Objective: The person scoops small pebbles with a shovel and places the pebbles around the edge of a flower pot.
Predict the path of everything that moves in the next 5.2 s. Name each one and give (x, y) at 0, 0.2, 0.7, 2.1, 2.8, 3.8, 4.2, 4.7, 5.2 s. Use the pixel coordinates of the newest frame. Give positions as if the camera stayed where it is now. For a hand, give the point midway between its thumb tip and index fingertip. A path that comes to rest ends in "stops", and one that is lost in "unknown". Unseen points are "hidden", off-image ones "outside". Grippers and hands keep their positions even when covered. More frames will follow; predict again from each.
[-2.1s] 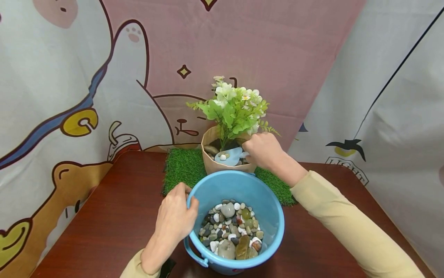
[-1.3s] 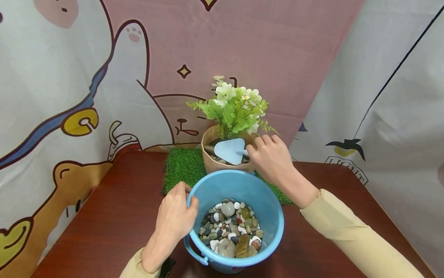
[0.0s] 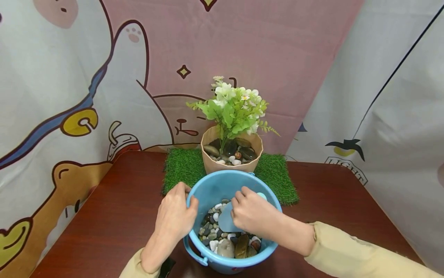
small light blue shovel: (229, 219) (222, 220) (221, 219) (223, 224) (224, 227) (223, 224) (224, 224) (226, 222) (228, 216)
scoop of white, tan and gray pebbles: hidden hidden hidden hidden hidden (209, 231) (209, 231) (210, 230) (209, 222)
right hand: (244, 211) (237, 219) (236, 217) (238, 211) (242, 219) (240, 215) (241, 214) (245, 213) (252, 208)

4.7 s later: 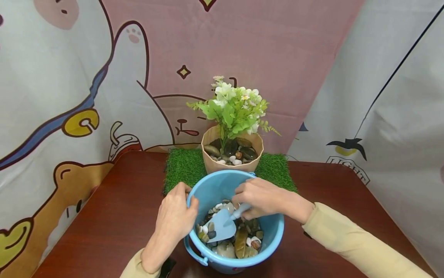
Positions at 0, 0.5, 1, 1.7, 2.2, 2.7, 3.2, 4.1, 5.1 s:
small light blue shovel: (226, 222) (228, 216) (235, 198) (251, 165) (246, 152) (240, 146) (234, 144) (245, 148) (228, 214)
scoop of white, tan and gray pebbles: (210, 230) (209, 222) (219, 200) (235, 162) (232, 151) hidden hidden hidden hidden
right hand: (246, 213) (252, 208) (263, 193) (277, 166) (268, 152) (258, 145) (254, 144) (268, 154) (251, 206)

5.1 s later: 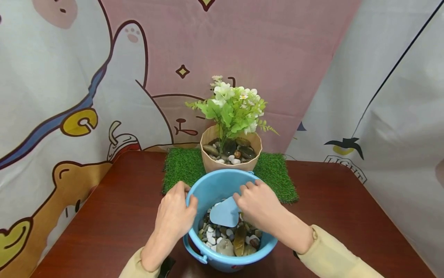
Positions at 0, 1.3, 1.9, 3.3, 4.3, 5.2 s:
small light blue shovel: (227, 212) (215, 217) (219, 223) (223, 218) (243, 187) (251, 153)
scoop of white and brownish pebbles: hidden hidden hidden (203, 226) (223, 187) (234, 150)
right hand: (250, 205) (231, 214) (237, 214) (246, 210) (270, 185) (277, 155)

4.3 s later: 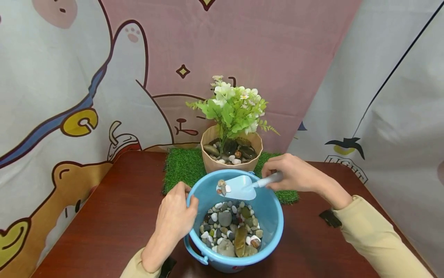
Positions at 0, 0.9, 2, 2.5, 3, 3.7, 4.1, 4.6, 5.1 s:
small light blue shovel: (243, 187) (252, 153) (236, 140) (233, 142) (233, 142) (240, 138) (249, 150) (241, 185) (232, 221)
scoop of white and brownish pebbles: (223, 188) (234, 150) hidden hidden hidden hidden hidden hidden hidden
right hand: (271, 185) (278, 155) (253, 141) (250, 141) (252, 139) (260, 144) (276, 159) (271, 189) (259, 217)

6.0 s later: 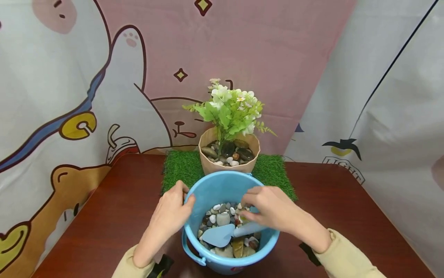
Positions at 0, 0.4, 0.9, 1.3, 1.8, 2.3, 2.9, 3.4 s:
beige flower pot with white flowers: (229, 152) (229, 152) (229, 152) (229, 151) (229, 152) (238, 152) (264, 155) (264, 156)
left hand: (196, 194) (199, 168) (209, 155) (206, 153) (205, 150) (214, 148) (236, 150) (237, 152)
right hand: (248, 211) (260, 158) (261, 147) (260, 151) (262, 151) (276, 151) (303, 153) (305, 155)

